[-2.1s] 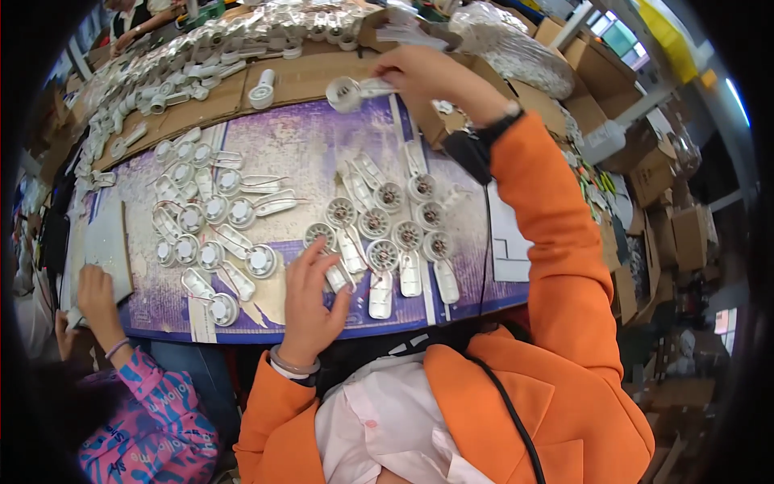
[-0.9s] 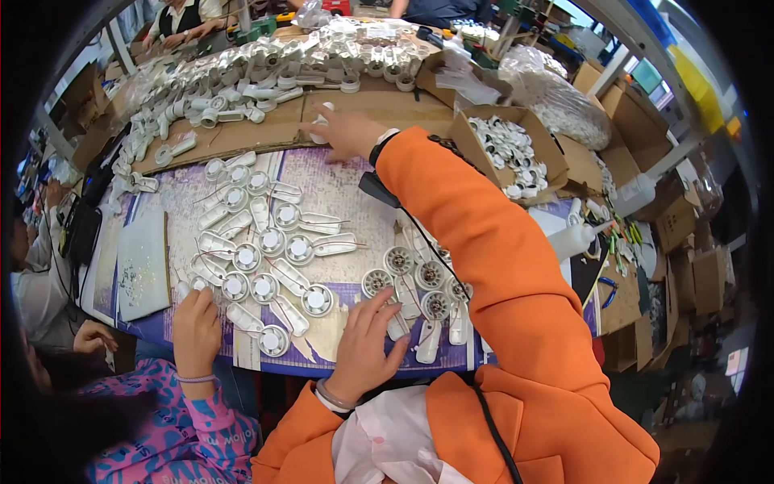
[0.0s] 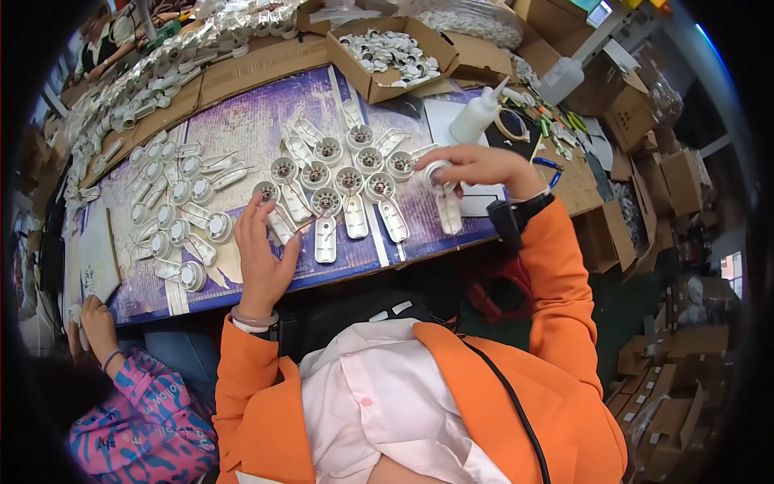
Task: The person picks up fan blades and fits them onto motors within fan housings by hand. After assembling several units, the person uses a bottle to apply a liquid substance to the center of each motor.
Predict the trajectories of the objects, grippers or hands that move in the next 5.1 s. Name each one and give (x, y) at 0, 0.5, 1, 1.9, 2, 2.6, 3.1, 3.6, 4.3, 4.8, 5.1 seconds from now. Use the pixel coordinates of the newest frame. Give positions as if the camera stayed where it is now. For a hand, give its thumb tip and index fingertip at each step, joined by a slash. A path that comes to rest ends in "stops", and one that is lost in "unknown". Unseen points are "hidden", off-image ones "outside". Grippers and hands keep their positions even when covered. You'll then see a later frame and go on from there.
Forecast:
white fan housing with motor: (443, 186) (420, 195) (426, 203) stops
translucent white squeeze bottle: (475, 117) (475, 117) (475, 117) (444, 146) (438, 151) (354, 178) (264, 193) (245, 186) (308, 193) (259, 168) (321, 167)
left hand: (290, 237)/(274, 202) (277, 234)/(256, 201) (274, 235)/(256, 201) (364, 241)/(364, 200) (378, 233)/(381, 191) (368, 204)/(308, 143) (321, 206)/(251, 159) (331, 203)/(237, 165) (352, 241)/(276, 158) (288, 191)/(258, 137) (338, 238)/(244, 136)
right hand: (437, 177)/(421, 167) (426, 216)/(425, 181) (474, 176)/(478, 156) (467, 175)/(475, 108) (459, 181)/(467, 111) (385, 227)/(424, 136) (386, 224)/(427, 149) (499, 200)/(498, 139) (352, 243)/(353, 157) (506, 173)/(504, 104) (544, 160)/(496, 85)

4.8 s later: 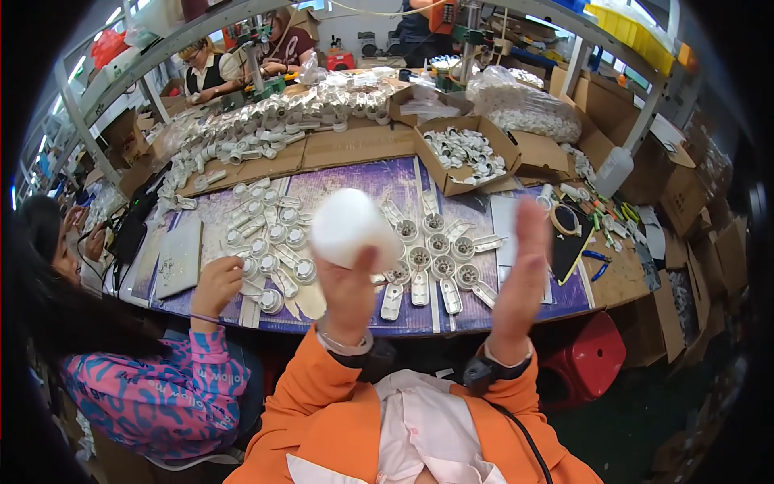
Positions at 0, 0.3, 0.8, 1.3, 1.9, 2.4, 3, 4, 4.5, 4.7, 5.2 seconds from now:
translucent white squeeze bottle: (354, 232) (398, 240) (273, 233) (387, 253) (378, 240) (327, 240) (380, 225) (514, 233) (526, 223) (525, 226) (529, 234)
left hand: (374, 251)/(356, 210) (402, 283)/(350, 208) (299, 269)/(267, 212) (359, 296)/(307, 216) (386, 289)/(344, 204) (390, 254)/(335, 209) (375, 227)/(375, 198) (434, 259)/(407, 181) (329, 300)/(330, 263) (332, 305)/(335, 271) (329, 308)/(333, 281)
right hand: (526, 257)/(532, 203) (556, 246)/(527, 188) (550, 261)/(525, 187) (549, 271)/(550, 201) (412, 281)/(411, 232) (490, 243)/(496, 196) (479, 231)/(425, 208) (470, 259)/(492, 212) (529, 222)/(535, 202) (544, 217)/(534, 200) (548, 223)/(535, 206)

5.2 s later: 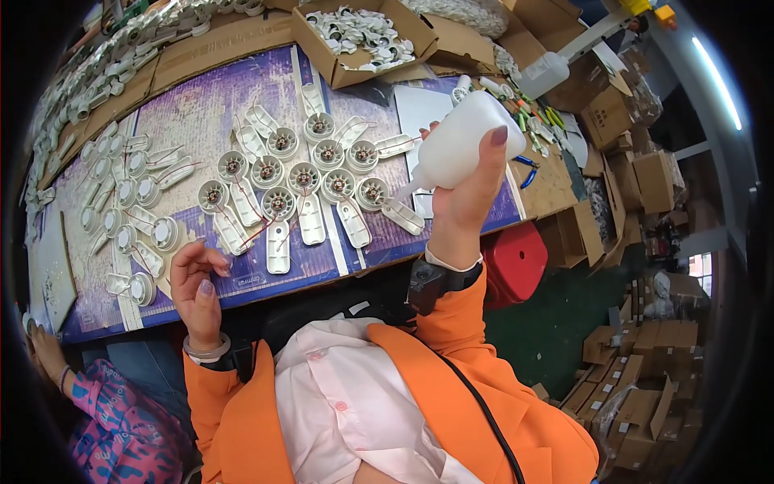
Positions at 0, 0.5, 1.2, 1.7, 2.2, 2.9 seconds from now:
translucent white squeeze bottle: (467, 142) (446, 144) (439, 146) (436, 146) (434, 145) (448, 140)
right hand: (506, 133)/(471, 104) (525, 160)/(479, 108) (506, 150)/(455, 110) (502, 146)/(454, 109) (502, 143)/(453, 107) (514, 144)/(471, 101)

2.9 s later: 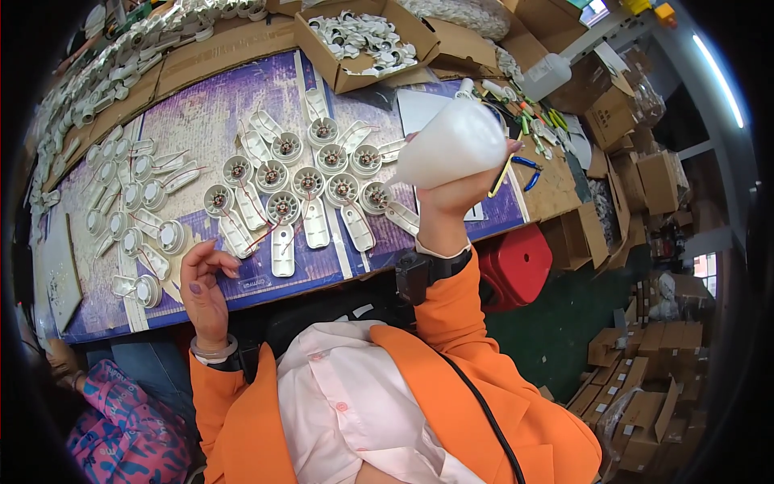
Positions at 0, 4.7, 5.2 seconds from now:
translucent white squeeze bottle: (450, 144) (363, 95) (360, 95)
right hand: (516, 146)/(473, 105) (430, 71)/(372, 61) (429, 69)/(369, 59)

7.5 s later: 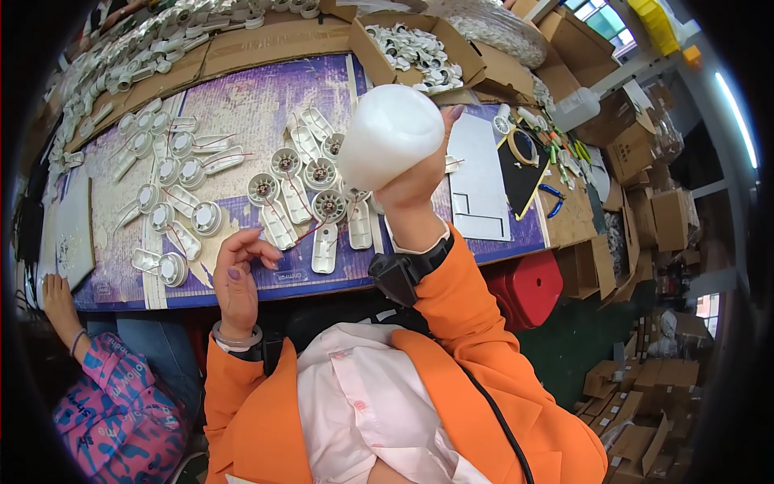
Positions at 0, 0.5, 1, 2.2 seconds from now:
translucent white squeeze bottle: (388, 138) (356, 149) (354, 149) (339, 105)
right hand: (457, 117)/(388, 92) (424, 110)/(348, 111) (418, 110)/(346, 111) (405, 71)/(342, 67)

